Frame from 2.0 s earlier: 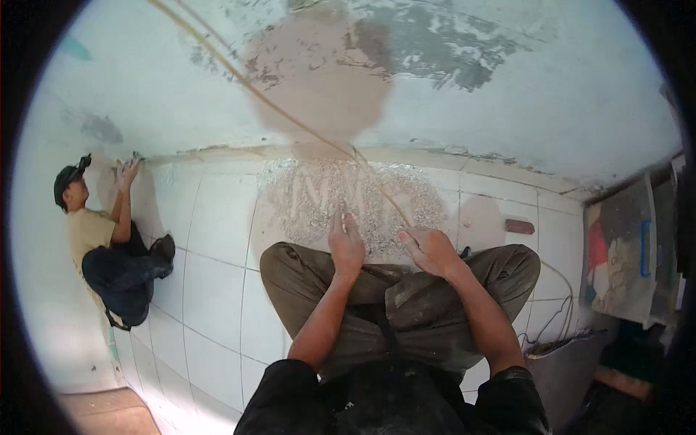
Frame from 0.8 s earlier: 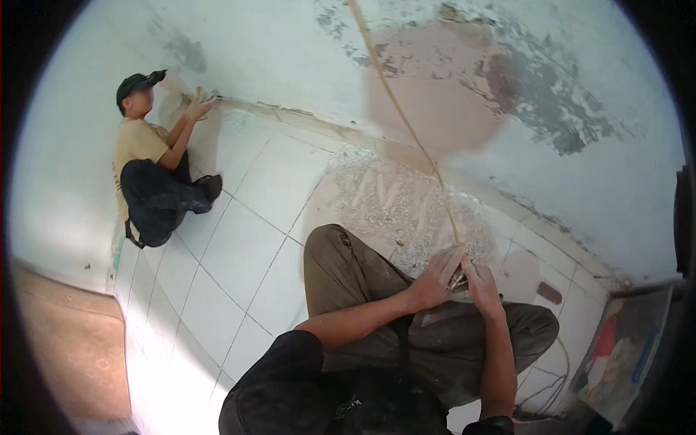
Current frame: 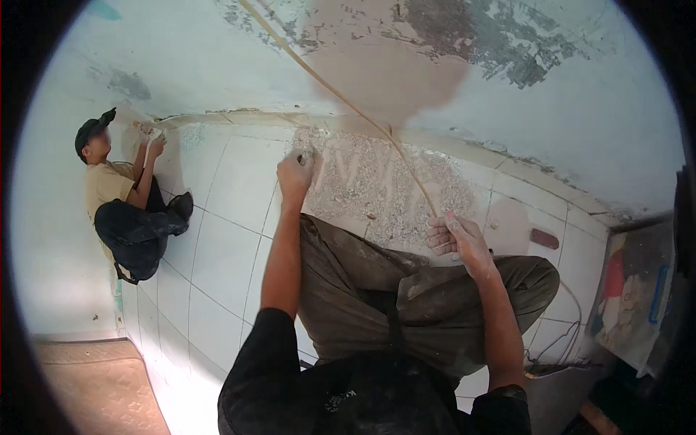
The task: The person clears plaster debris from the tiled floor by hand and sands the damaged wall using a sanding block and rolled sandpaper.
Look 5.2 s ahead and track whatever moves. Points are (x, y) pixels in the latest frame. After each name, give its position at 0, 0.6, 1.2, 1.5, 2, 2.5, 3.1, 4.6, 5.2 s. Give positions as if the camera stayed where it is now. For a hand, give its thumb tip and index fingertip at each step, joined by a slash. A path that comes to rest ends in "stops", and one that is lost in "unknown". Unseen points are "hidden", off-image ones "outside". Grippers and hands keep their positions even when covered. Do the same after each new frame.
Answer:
flat beige sanding block: (304, 156) (310, 138) (302, 163) (312, 135) (314, 148) (325, 183) (370, 178) (370, 158) (368, 154)
long yellowish cord: (357, 112) (361, 116) (353, 108) (359, 110) (371, 113) (366, 112) (371, 126) stops
left hand: (311, 154)/(304, 155) (313, 143)/(308, 133) (307, 168)/(302, 162) (321, 141)/(306, 135) (323, 154)/(314, 156) (321, 178)/(314, 181) (311, 147)/(316, 153) (298, 150)/(307, 151) (298, 149)/(308, 150)
right hand: (450, 213)/(432, 225) (441, 217)/(429, 227) (441, 215)/(434, 219) (442, 216)/(439, 215) (437, 221)/(434, 216) (443, 215)/(441, 208) (357, 177)/(363, 176) (359, 162)/(369, 164) (359, 159)/(369, 163)

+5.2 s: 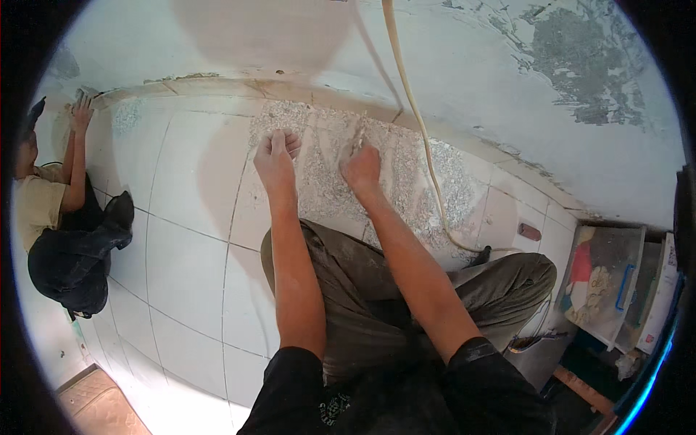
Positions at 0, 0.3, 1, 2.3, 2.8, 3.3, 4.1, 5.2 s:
flat beige sanding block: (358, 136) (356, 133) (340, 128) (391, 161) (378, 133) (385, 142) (408, 147) (404, 167)
right hand: (348, 142)/(356, 146) (344, 143)/(353, 146) (330, 139)/(341, 144) (377, 161)/(380, 170) (372, 147)/(383, 147) (380, 148)/(390, 152) (393, 145)/(399, 155) (392, 173)/(397, 180)

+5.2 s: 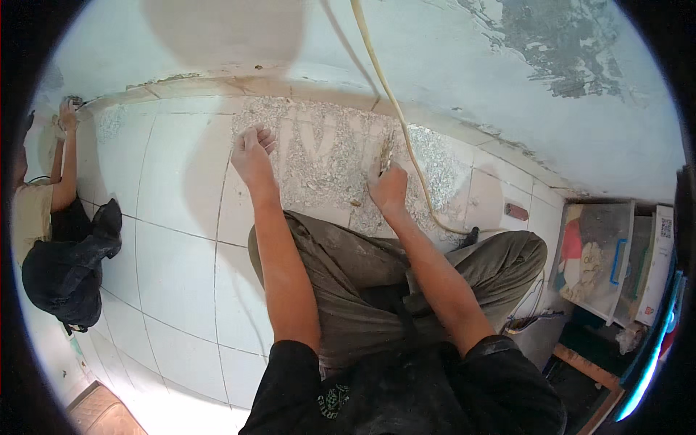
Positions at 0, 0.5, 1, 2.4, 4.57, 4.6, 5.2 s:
flat beige sanding block: (386, 154) (370, 167) (419, 136) (432, 202) (525, 65) (519, 57) (513, 40)
long yellowish cord: (399, 114) (399, 114) (399, 114) (381, 94) (348, 19) stops
left hand: (250, 128)/(260, 125) (253, 127)/(262, 124) (256, 129)/(266, 126) (341, 153)/(335, 150) (380, 167)/(379, 163) (379, 166)/(379, 162) (365, 154)/(366, 146)
right hand: (374, 160)/(379, 168) (364, 175)/(371, 176) (407, 145)/(412, 151) (428, 206)/(431, 201) (520, 46)/(522, 44) (517, 44)/(521, 41) (504, 23)/(499, 14)

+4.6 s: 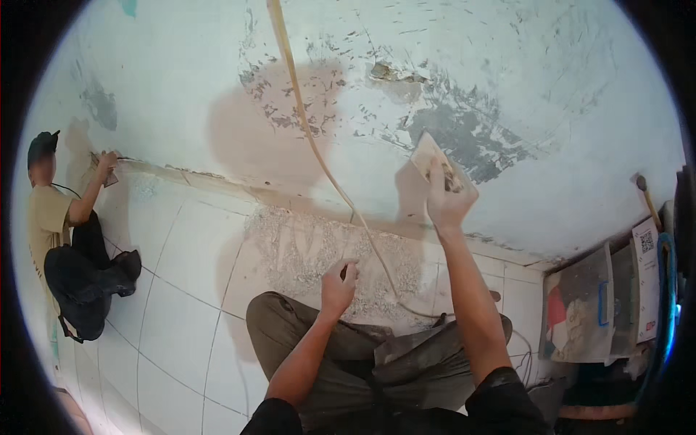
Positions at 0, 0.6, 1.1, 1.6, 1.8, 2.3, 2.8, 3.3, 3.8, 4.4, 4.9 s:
flat beige sanding block: (436, 163) (415, 156) (442, 163) (431, 194) (465, 190) (462, 206) (465, 205) (433, 187) (413, 180) (417, 184) (360, 160)
left hand: (352, 265)/(354, 262) (339, 253)/(340, 248) (323, 255)/(324, 252) (326, 257)/(329, 256) (344, 258)/(346, 257) (348, 258)/(350, 257) (342, 256)/(344, 255) stops
right hand: (431, 154)/(439, 150) (406, 147)/(406, 139) (429, 159)/(431, 150) (425, 194)/(427, 181) (453, 183)/(456, 170) (460, 196)/(465, 182) (463, 198)/(466, 186) (429, 186)/(434, 174) (409, 180)/(411, 170) (413, 183)/(415, 173) (365, 160)/(367, 152)

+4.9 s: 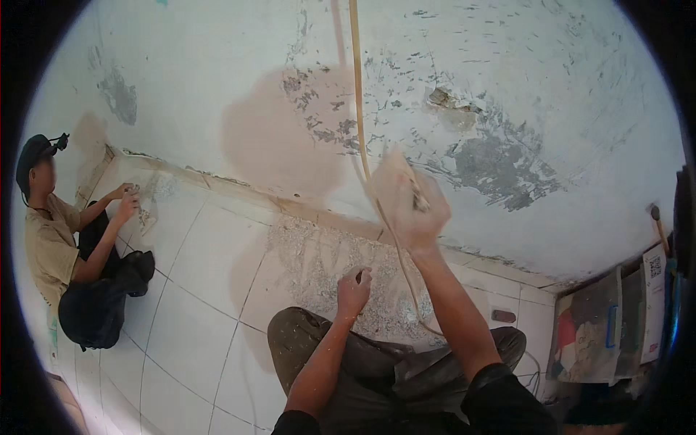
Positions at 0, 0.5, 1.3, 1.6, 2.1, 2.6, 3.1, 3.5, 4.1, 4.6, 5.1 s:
flat beige sanding block: (402, 183) (493, 247) (454, 177) (476, 201) (372, 162) (388, 165) (464, 188) (479, 198) (470, 197) (382, 177) (377, 180)
left hand: (367, 272)/(368, 271) (364, 269)/(365, 268) (365, 268)/(365, 267) (363, 268)/(364, 266) (373, 269)/(370, 265) (372, 271)/(371, 269) (383, 277)/(380, 274) (381, 281)/(379, 276) (380, 281)/(378, 275) (376, 280)/(373, 273) (366, 272)/(363, 267)
right hand: (408, 183)/(410, 175) (491, 240)/(491, 234) (458, 185)/(463, 177) (478, 206)/(480, 198) (384, 164)/(387, 155) (390, 165)/(390, 158) (462, 188)/(460, 184) (483, 200)/(482, 194) (469, 197)/(471, 192) (388, 179)/(389, 173) (384, 180)/(385, 172)

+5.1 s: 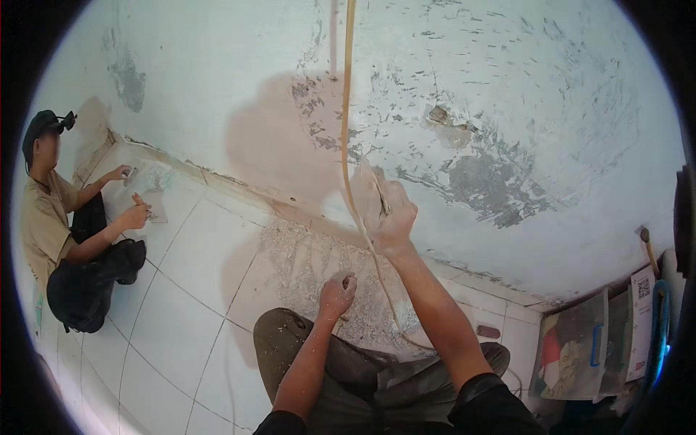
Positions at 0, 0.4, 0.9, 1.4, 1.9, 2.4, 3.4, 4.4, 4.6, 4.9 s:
flat beige sanding block: (373, 189) (445, 221) (430, 222) (399, 207) (381, 176) (361, 177) (419, 203) (369, 181) (423, 256) (432, 311)
left hand: (354, 279)/(352, 275) (364, 285)/(361, 279) (363, 283)/(360, 275) (360, 279)/(354, 268) (354, 276)/(342, 262) (358, 279)/(348, 265) (365, 284)/(358, 271) (358, 281)/(352, 269) (364, 281)/(359, 270) (375, 284)/(376, 274)
right hand: (380, 190)/(381, 182) (436, 214)/(438, 206) (423, 216)/(426, 209) (401, 207)/(409, 193) (386, 178)/(390, 169) (366, 169)/(368, 161) (410, 197)/(414, 186) (369, 183)/(373, 173) (428, 259)/(428, 255) (440, 302)/(435, 301)

